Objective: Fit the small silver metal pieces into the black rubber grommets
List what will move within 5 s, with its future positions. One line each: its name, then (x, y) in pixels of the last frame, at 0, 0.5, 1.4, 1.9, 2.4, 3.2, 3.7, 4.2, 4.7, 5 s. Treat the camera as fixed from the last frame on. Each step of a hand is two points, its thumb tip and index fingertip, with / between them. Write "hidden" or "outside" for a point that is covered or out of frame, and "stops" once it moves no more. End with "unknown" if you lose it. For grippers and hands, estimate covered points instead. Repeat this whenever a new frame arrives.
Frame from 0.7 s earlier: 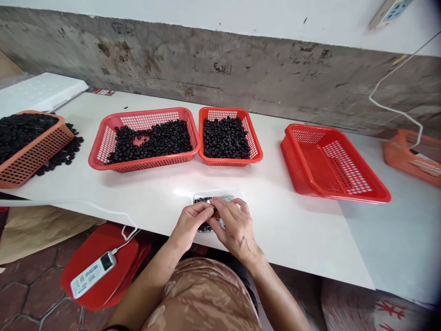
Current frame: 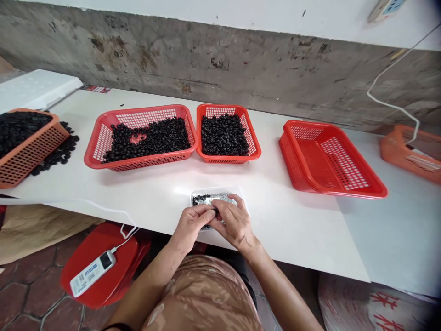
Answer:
left hand: (216, 212)/(222, 213) (214, 207)/(214, 216) (215, 207)/(219, 209) (214, 206)/(217, 212) (219, 210)/(223, 209) (217, 210)/(220, 213) (217, 210)/(221, 208) (218, 208)/(222, 211) (219, 208)/(221, 218) (218, 211)/(222, 222)
right hand: (211, 215)/(210, 203) (212, 216)/(209, 202) (215, 214)/(212, 202) (211, 208)/(209, 199) (214, 211)/(214, 201) (215, 217)/(211, 202) (223, 210)/(213, 204) (215, 213)/(213, 200) (215, 212)/(214, 201) (216, 216)/(214, 202)

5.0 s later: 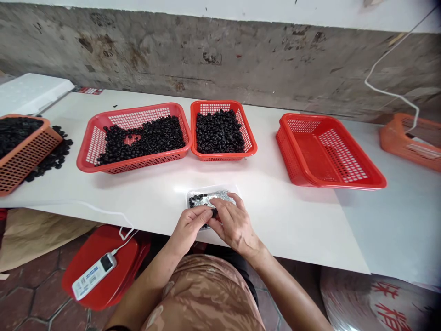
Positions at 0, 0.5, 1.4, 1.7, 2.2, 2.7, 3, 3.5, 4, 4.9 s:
black rubber grommet: (214, 212) (217, 212) (219, 213) (220, 213) (225, 226) hidden hidden hidden hidden hidden
left hand: (213, 210)/(217, 221) (213, 206)/(216, 222) (220, 212)/(222, 214) (218, 211)/(224, 213) (183, 206)/(187, 204) (180, 206)/(181, 203) (185, 209)/(187, 206) (181, 212)/(188, 217) (192, 254)/(192, 258) (200, 254)/(199, 245)
right hand: (211, 216)/(208, 201) (213, 214)/(209, 199) (213, 217)/(217, 197) (215, 217)/(214, 198) (222, 230)/(217, 223) (244, 173)/(242, 169) (255, 177)/(250, 177) (250, 174)/(245, 179) (254, 173)/(250, 179) (250, 176)/(246, 181)

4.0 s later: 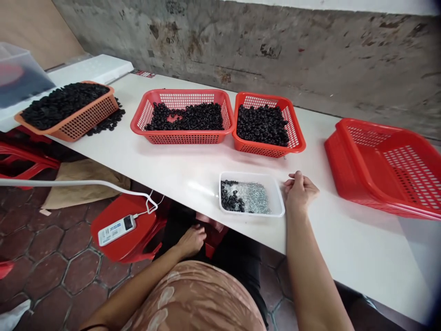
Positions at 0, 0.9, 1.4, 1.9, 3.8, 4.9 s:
left hand: (206, 238)/(205, 243) (212, 242)/(212, 234) (210, 245)/(210, 238) unknown
right hand: (299, 170)/(290, 177) (292, 173)/(285, 178) (297, 172)/(287, 182) (289, 173)/(282, 181) (306, 177)/(289, 185) (307, 178)/(292, 184)

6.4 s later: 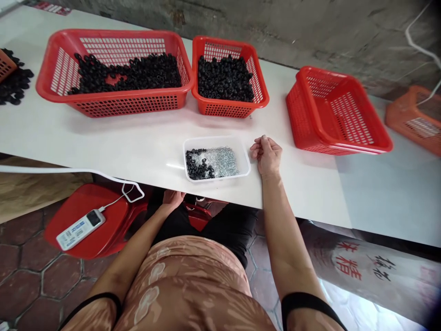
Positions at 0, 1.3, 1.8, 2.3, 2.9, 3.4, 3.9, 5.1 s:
right hand: (264, 134)/(256, 143) (260, 133)/(251, 143) (260, 133)/(250, 143) (261, 133)/(252, 143) (263, 132)/(253, 142) (265, 133)/(255, 142) (273, 131)/(263, 139) (273, 130)/(263, 140)

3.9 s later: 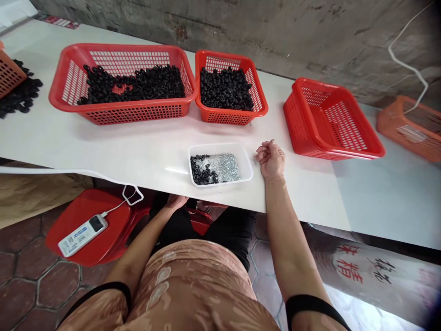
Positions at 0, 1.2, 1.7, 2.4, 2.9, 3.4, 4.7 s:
left hand: (189, 194)/(190, 186) (188, 194)/(190, 185) (189, 194)/(191, 188) (187, 201)/(188, 202) (195, 183)/(197, 184) (205, 155)/(210, 160) (213, 179)/(212, 184)

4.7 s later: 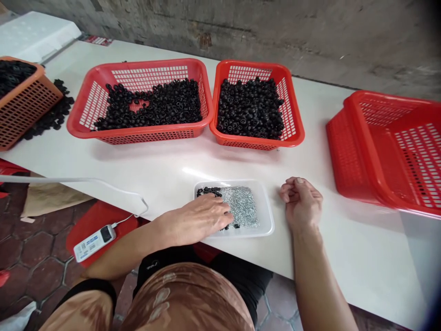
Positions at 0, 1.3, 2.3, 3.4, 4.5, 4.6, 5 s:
left hand: (220, 222)/(218, 228) (206, 218)/(213, 226) (223, 197)/(228, 194) (227, 201)/(231, 204) (223, 203)/(236, 198) (223, 205)/(236, 200) (228, 206)/(232, 210)

